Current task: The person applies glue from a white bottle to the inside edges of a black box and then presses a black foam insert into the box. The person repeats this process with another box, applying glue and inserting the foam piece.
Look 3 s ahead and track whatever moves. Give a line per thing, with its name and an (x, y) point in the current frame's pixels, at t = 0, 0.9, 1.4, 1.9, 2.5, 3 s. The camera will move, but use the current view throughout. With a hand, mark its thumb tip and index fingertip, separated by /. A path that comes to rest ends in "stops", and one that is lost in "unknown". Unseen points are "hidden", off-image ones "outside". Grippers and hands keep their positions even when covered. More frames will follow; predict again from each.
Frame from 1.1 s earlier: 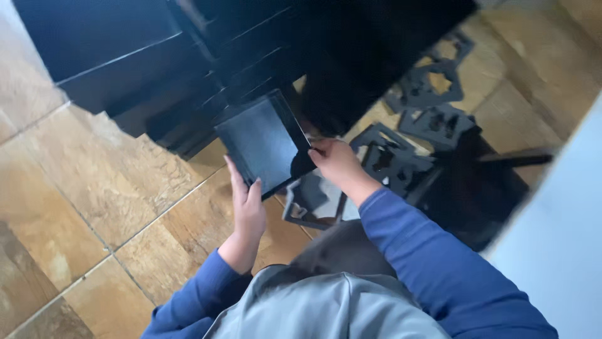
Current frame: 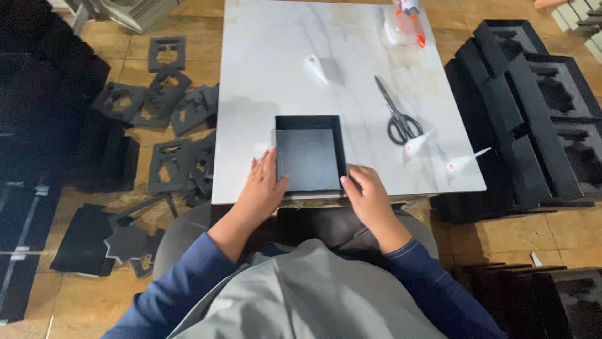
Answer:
small white glue bottle: (416, 145) (394, 141) (327, 127) (308, 123) (307, 124) (312, 141)
left hand: (288, 177)/(275, 150) (282, 167)/(272, 135) (276, 167)/(270, 136) stops
right hand: (341, 177)/(341, 168) (389, 147)/(394, 132) (325, 132)/(329, 123) (308, 127)/(307, 120) (307, 128)/(306, 123) (311, 144)/(310, 139)

